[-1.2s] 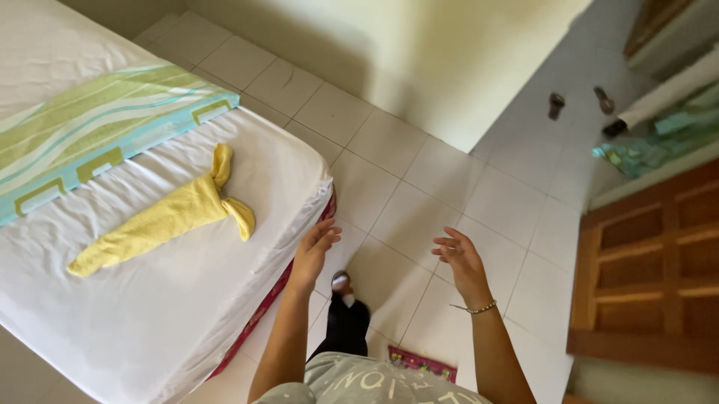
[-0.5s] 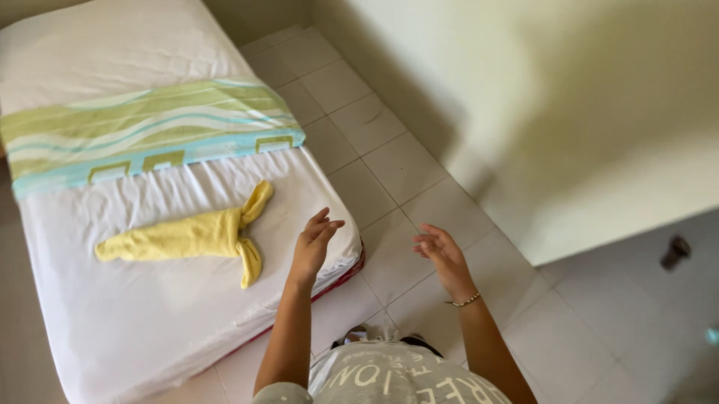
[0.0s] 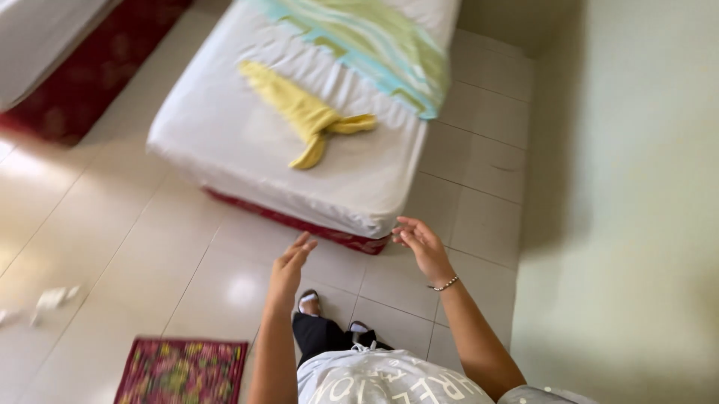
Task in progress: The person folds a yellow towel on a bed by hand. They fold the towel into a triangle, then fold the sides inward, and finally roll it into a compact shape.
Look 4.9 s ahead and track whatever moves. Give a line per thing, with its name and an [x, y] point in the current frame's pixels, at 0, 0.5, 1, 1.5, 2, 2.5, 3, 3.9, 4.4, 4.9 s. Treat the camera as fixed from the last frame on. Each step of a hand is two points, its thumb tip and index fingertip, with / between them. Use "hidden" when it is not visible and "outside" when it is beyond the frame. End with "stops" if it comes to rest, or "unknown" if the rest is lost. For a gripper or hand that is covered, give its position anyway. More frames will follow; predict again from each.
left hand: [306, 249]/[312, 240] outside/[233, 383] outside outside outside outside outside outside outside outside
right hand: [404, 233]/[398, 222] [344, 333]/[331, 325] outside outside outside outside outside outside outside outside

